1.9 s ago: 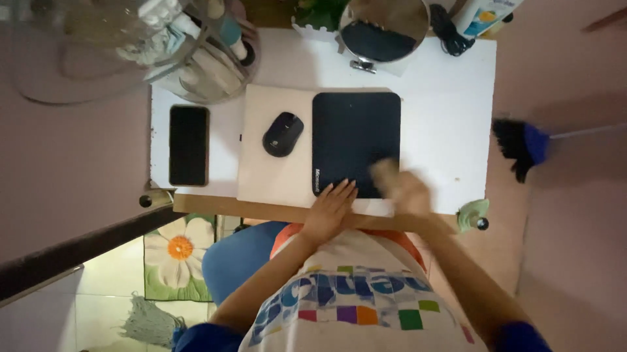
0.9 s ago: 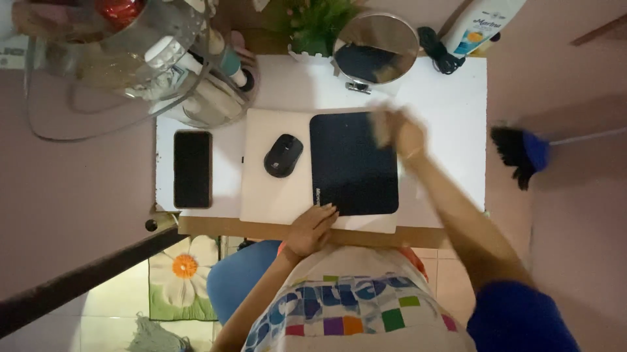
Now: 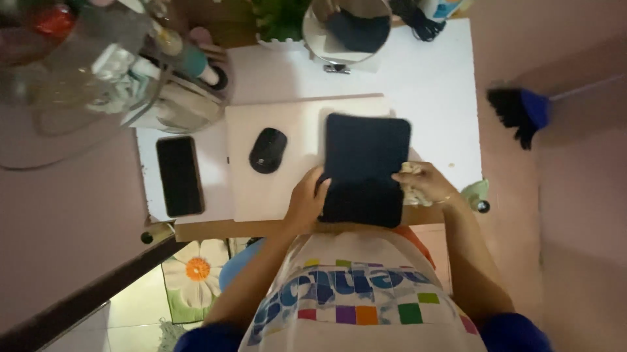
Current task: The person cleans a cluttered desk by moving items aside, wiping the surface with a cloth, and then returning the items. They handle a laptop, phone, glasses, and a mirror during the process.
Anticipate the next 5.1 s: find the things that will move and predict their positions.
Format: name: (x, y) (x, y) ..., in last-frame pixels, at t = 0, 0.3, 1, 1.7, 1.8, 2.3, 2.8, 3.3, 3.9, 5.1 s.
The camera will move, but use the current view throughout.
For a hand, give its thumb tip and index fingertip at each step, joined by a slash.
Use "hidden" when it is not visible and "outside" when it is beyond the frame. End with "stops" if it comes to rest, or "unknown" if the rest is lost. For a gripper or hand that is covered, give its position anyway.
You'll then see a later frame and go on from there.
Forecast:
beige cleaning cloth: (412, 184) (516, 146) (531, 117) (402, 116) (403, 116) (455, 165) (439, 154) (464, 143) (273, 139) (437, 173)
black mouse pad: (365, 170) (462, 130) (489, 144) (436, 161) (430, 163) (429, 159) (420, 153) (419, 148) stops
black wireless mouse: (267, 151) (267, 151) (267, 151) (267, 151) (267, 151) (267, 151) (267, 151) (267, 151) (271, 165) (428, 146)
white Lenovo laptop: (302, 159) (302, 159) (302, 159) (310, 162) (310, 162) (310, 162) (308, 161) (318, 161) stops
left hand: (329, 178)/(326, 165) (401, 174)/(402, 149) (407, 216)/(403, 209) (420, 214)/(406, 213) (417, 212)/(405, 211) (412, 214)/(401, 209) (407, 217)/(403, 210) (403, 199)/(403, 182) (284, 173)/(258, 158) (427, 176)/(418, 149)
right hand: (397, 173)/(405, 178) (497, 145)/(507, 150) (514, 116)/(498, 107) (406, 124)/(399, 115) (403, 122)/(396, 114) (439, 157)/(449, 151) (436, 144)/(435, 137) (461, 135)/(460, 132) (273, 161)/(262, 150) (439, 150)/(444, 139)

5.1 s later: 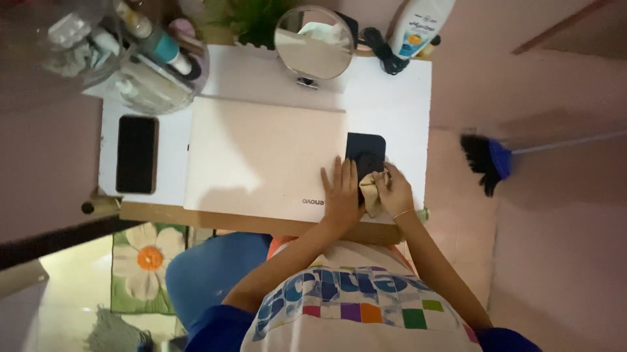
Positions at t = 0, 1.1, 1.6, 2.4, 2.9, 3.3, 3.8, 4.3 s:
beige cleaning cloth: (371, 192) (232, 128) (210, 119) (202, 173) (208, 154) (209, 203) (225, 199) (210, 160)
black wireless mouse: (368, 166) (344, 181) stops
white Lenovo laptop: (266, 159) (266, 159) (266, 159) (266, 159) (266, 159) (266, 159) (266, 159) (232, 173)
left hand: (361, 193)/(354, 165) (168, 212)/(169, 189) (162, 221)/(163, 196) (167, 217)/(163, 193) (171, 223)/(164, 198) (181, 227)/(173, 196) (218, 236)/(199, 212) (210, 241)/(199, 210)
right hand: (375, 171)/(384, 162) (235, 145)/(229, 130) (219, 144)/(196, 126) (211, 163)/(193, 156) (210, 174)/(201, 153) (206, 237)/(198, 217) (236, 223)/(225, 201) (215, 182)/(203, 166)

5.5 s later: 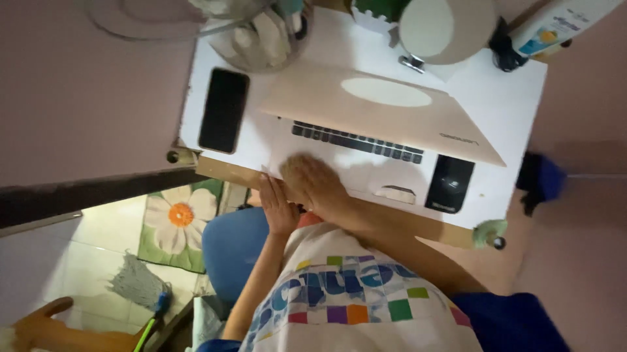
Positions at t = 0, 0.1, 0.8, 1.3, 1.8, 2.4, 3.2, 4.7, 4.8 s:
beige cleaning cloth: (296, 168) (315, 178) (284, 176) (356, 140) (320, 138) (415, 231) (407, 237) (402, 229) (401, 228)
left hand: (291, 202)/(279, 179) (291, 205)/(278, 179) (289, 201)/(278, 181) (286, 200)/(291, 180) (287, 204)/(285, 175) (283, 142)/(276, 136) (288, 139)/(279, 148) (251, 136)/(201, 113) (250, 134)/(200, 112)
right hand: (289, 187)/(292, 171) (303, 201)/(304, 181) (273, 193)/(279, 182) (318, 127)/(323, 119) (328, 134)/(330, 127) (434, 213)/(439, 204) (409, 209)/(416, 221) (397, 222)/(399, 207) (395, 221)/(397, 206)

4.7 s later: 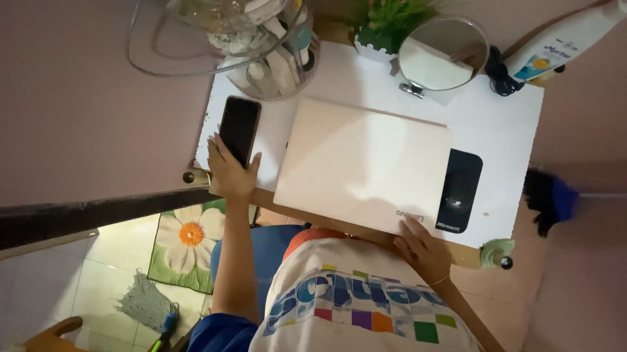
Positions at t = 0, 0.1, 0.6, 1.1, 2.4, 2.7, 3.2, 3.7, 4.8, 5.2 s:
beige cleaning cloth: (404, 246) (402, 246) (354, 166) (279, 145) (394, 190) stops
black smartphone: (238, 131) (238, 132) (227, 166) (224, 217) (238, 143) stops
blue office chair with draped garment: (260, 264) (260, 264) (260, 264) (260, 264) (260, 264) (274, 296) (278, 308) outside outside outside
left hand: (259, 155)/(213, 134) (258, 153)/(213, 133) (245, 184)/(197, 170) (230, 237)/(185, 234) (305, 266)/(284, 256) outside outside outside outside outside
right hand: (398, 239)/(400, 224) (396, 238)/(398, 224) (353, 180)/(347, 161) (279, 147)/(268, 144) (411, 256)/(404, 239) (423, 281)/(414, 270) outside outside outside outside

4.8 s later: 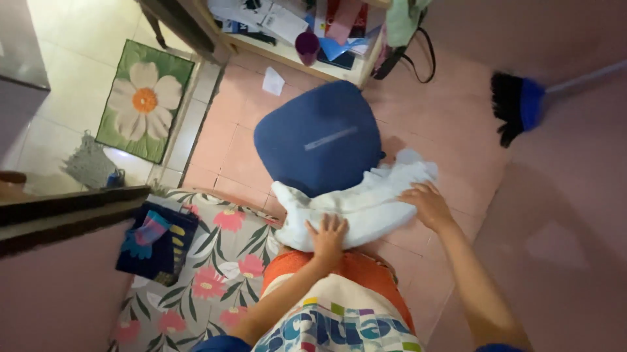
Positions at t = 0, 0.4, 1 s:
blue office chair with draped garment: (318, 139) (392, 152) (457, 178)
left hand: (336, 244)/(347, 221) (375, 265)/(397, 238) (295, 170)/(305, 144)
right hand: (418, 211)/(398, 198) (489, 258)/(479, 229) (364, 198)/(359, 183)

